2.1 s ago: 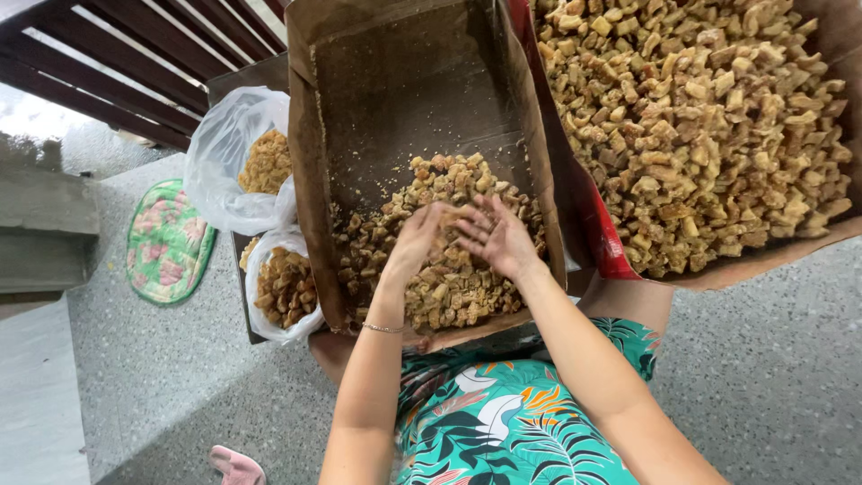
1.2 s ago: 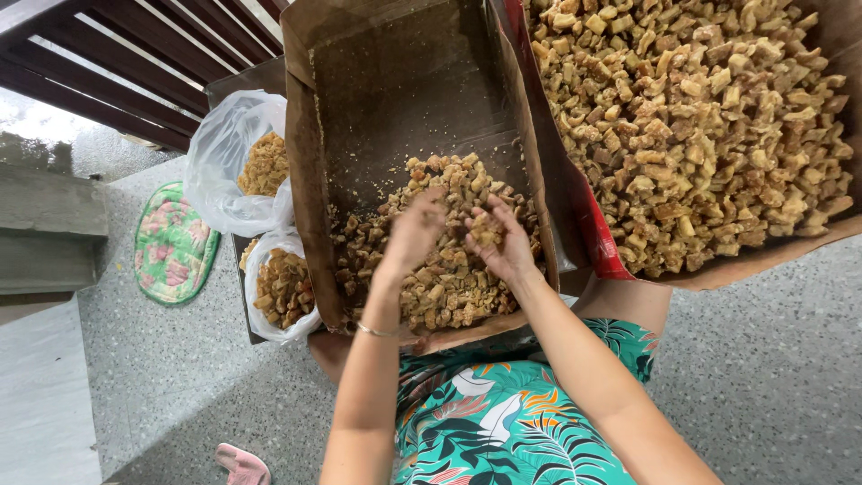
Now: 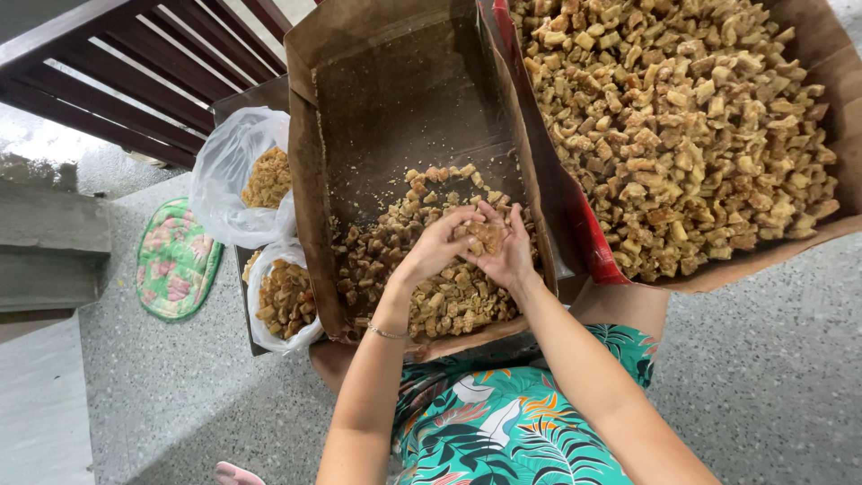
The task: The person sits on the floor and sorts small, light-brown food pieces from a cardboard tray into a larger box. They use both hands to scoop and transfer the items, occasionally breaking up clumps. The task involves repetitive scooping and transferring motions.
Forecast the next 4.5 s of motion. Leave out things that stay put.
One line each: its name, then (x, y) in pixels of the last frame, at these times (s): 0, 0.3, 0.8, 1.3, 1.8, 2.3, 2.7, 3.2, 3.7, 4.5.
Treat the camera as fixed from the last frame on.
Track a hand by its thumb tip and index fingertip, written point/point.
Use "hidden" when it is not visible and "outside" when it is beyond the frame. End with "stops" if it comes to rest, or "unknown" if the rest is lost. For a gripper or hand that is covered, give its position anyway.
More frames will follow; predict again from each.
handful of light-brown food pieces: (482, 237) (485, 236) (485, 239) (483, 243) (480, 235) (479, 239) (479, 238) (479, 246) (480, 250) (485, 264)
left hand: (474, 239)/(485, 220) (468, 223)/(474, 201) (420, 197)/(451, 199) (474, 227)/(472, 202) (444, 232)/(441, 198) (435, 217)/(452, 213) (451, 220)/(459, 208) (468, 228)/(472, 219) (476, 237)/(474, 227) (481, 254)/(478, 248)
right hand: (520, 205)/(479, 203) (519, 205)/(480, 203) (511, 204)/(480, 203) (494, 210)/(466, 220) (495, 211)/(470, 208) (494, 212)/(476, 220) (496, 208)/(470, 222) (485, 218)/(473, 217) (484, 221)/(476, 227) (477, 231)/(471, 240)

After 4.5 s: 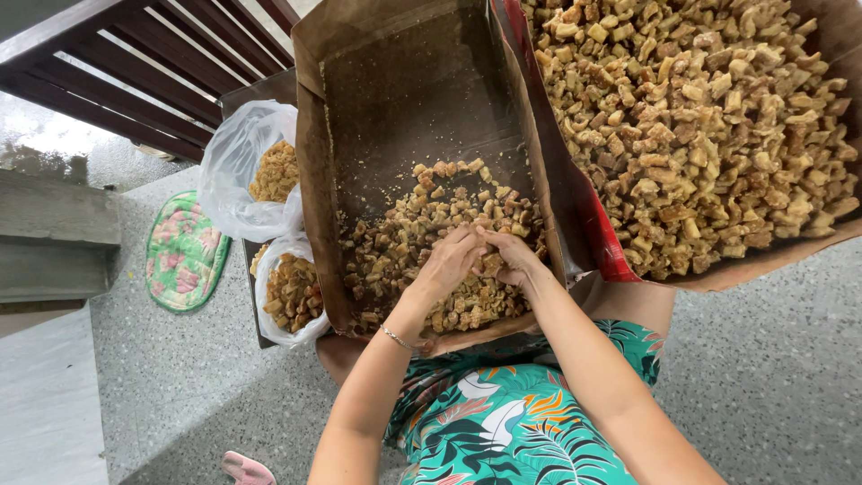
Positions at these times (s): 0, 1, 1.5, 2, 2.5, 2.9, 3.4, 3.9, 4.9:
handful of light-brown food pieces: (488, 260) (488, 234) hidden hidden hidden hidden hidden hidden hidden
left hand: (483, 250)/(481, 243) (448, 217)/(456, 203) (418, 210)/(406, 187) (463, 248)/(456, 222) (464, 233)/(451, 216) (470, 233)/(482, 214) (468, 200)/(475, 186) (457, 227)/(460, 208) (459, 224)/(463, 210)
right hand: (480, 226)/(473, 236) (496, 205)/(475, 212) (703, 97)/(714, 101) (498, 209)/(494, 208) (513, 209)/(506, 208) (511, 202)/(478, 203) (511, 200)/(475, 202) (513, 198)/(472, 199) (486, 215)/(473, 214)

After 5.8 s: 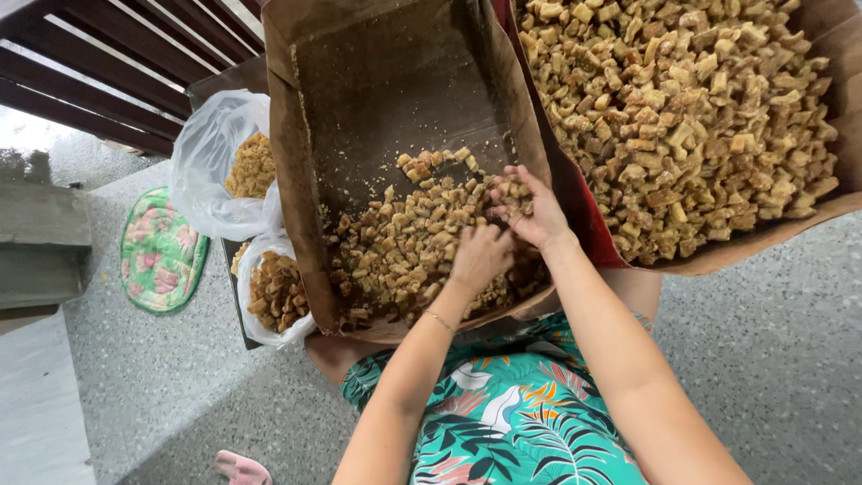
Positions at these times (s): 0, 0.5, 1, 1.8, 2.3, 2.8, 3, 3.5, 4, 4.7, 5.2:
handful of light-brown food pieces: (512, 195) (493, 204) (479, 215) (489, 213) (472, 221) (467, 227) (485, 218) (519, 193) (512, 195) (494, 203) (497, 204)
left hand: (509, 258)/(504, 239) (438, 195)/(440, 199) (415, 176)/(450, 179) (481, 233)/(489, 216) (452, 210)/(449, 192) (444, 208)/(456, 216) (457, 211)/(459, 199) (494, 246)/(494, 229) (475, 250)/(486, 238) (474, 202)/(476, 182) (464, 214)/(482, 180)
right hand: (521, 171)/(510, 174) (519, 175)/(491, 174) (506, 184)/(468, 187) (508, 189)/(473, 191) (481, 206)/(463, 201) (473, 215)/(457, 212) (493, 194)/(469, 193) (538, 169)/(517, 167) (533, 171)/(517, 169) (524, 176)/(487, 176) (526, 177)/(485, 182)

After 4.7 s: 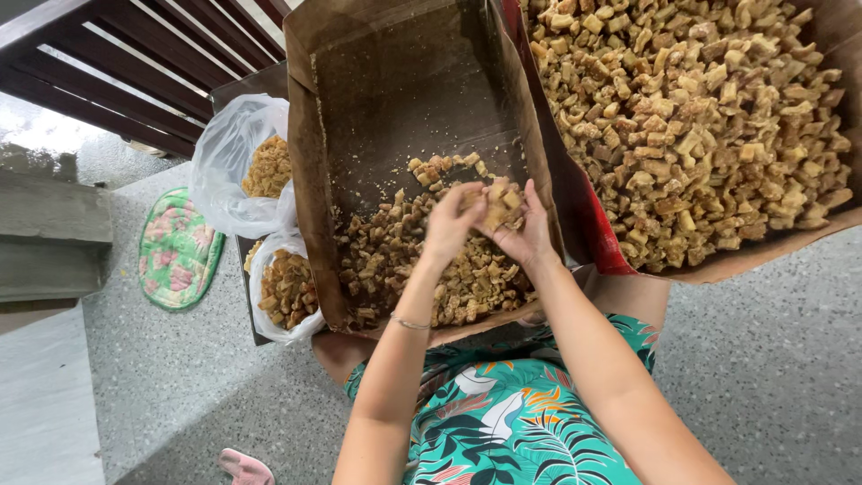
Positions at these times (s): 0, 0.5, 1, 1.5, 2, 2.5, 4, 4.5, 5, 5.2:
handful of light-brown food pieces: (502, 207) (506, 208) (545, 179) hidden hidden hidden hidden hidden hidden hidden
handful of light-brown food pieces: hidden hidden hidden hidden hidden (480, 225) (497, 230) (474, 239) (478, 238) (488, 239)
left hand: (482, 205)/(485, 186) (472, 217)/(491, 183) (462, 273)/(444, 220) (466, 277)/(450, 241) (444, 261)/(446, 247) (462, 212)/(475, 211) (415, 257)/(419, 229) (458, 248)/(465, 200) (453, 223)/(454, 199) (407, 178)/(407, 162)
right hand: (533, 181)/(496, 181) (535, 182)/(494, 186) (565, 155)/(546, 154) (688, 86)/(724, 45) (486, 215)/(478, 209) (497, 202)/(461, 205) (513, 199)/(489, 199) (481, 214)/(460, 216) (487, 211)/(464, 214) (491, 212)/(477, 212)

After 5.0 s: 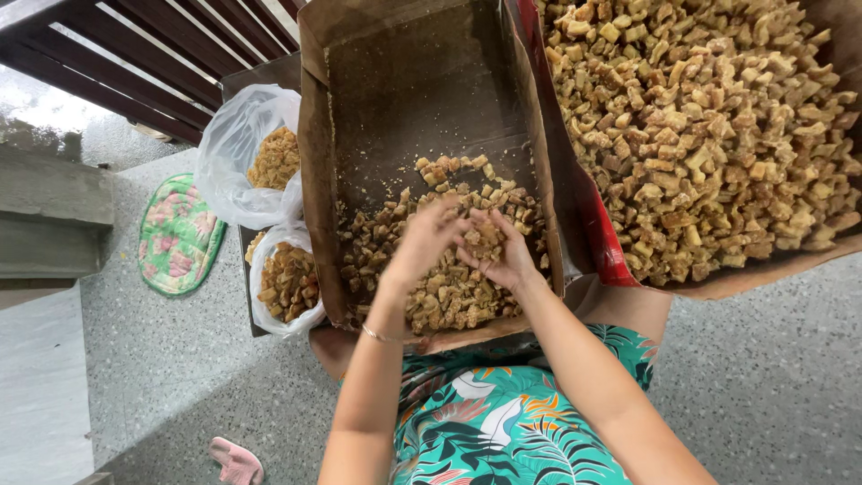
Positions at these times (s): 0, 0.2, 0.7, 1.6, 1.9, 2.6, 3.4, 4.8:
handful of light-brown food pieces: (485, 238) (495, 240) (487, 238) (493, 233) (498, 233) (602, 147) hidden hidden
left hand: (461, 222)/(463, 198) (416, 175)/(417, 159) (450, 172)/(448, 158) (474, 206)/(477, 200) (487, 218)/(497, 205) (477, 282)/(459, 244) (520, 220)/(515, 179) (485, 217)/(486, 200)
right hand: (496, 213)/(472, 214) (499, 213)/(485, 212) (496, 217)/(483, 210) (517, 204)/(485, 203) (519, 200)/(486, 199) (636, 105)/(613, 112) (492, 294)/(497, 283) (527, 201)/(489, 196)

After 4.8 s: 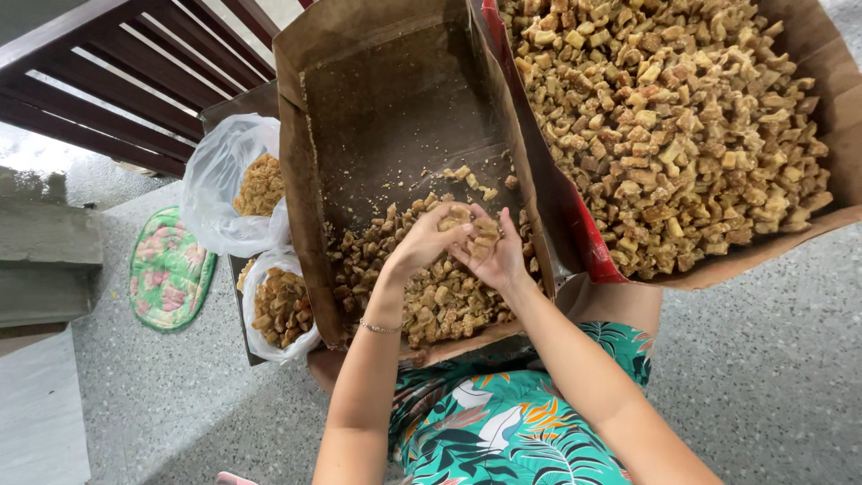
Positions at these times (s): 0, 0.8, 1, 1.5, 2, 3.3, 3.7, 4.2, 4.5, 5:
handful of light-brown food pieces: (481, 236) (492, 239) stops
left hand: (467, 227)/(468, 210) (416, 224)/(417, 205) (422, 227)/(433, 207) (435, 238)/(446, 217) (431, 236)/(434, 216) (455, 251)/(447, 237) (424, 221)/(431, 226) (450, 210)/(454, 198) (449, 267)/(459, 241) (425, 246)/(433, 239)
right hand: (507, 209)/(471, 206) (507, 210)/(489, 210) (518, 213)/(500, 204) (514, 210)/(492, 202) (516, 210)/(492, 201) (513, 206)/(500, 202) (514, 207)/(494, 199) (509, 210)/(484, 197) stops

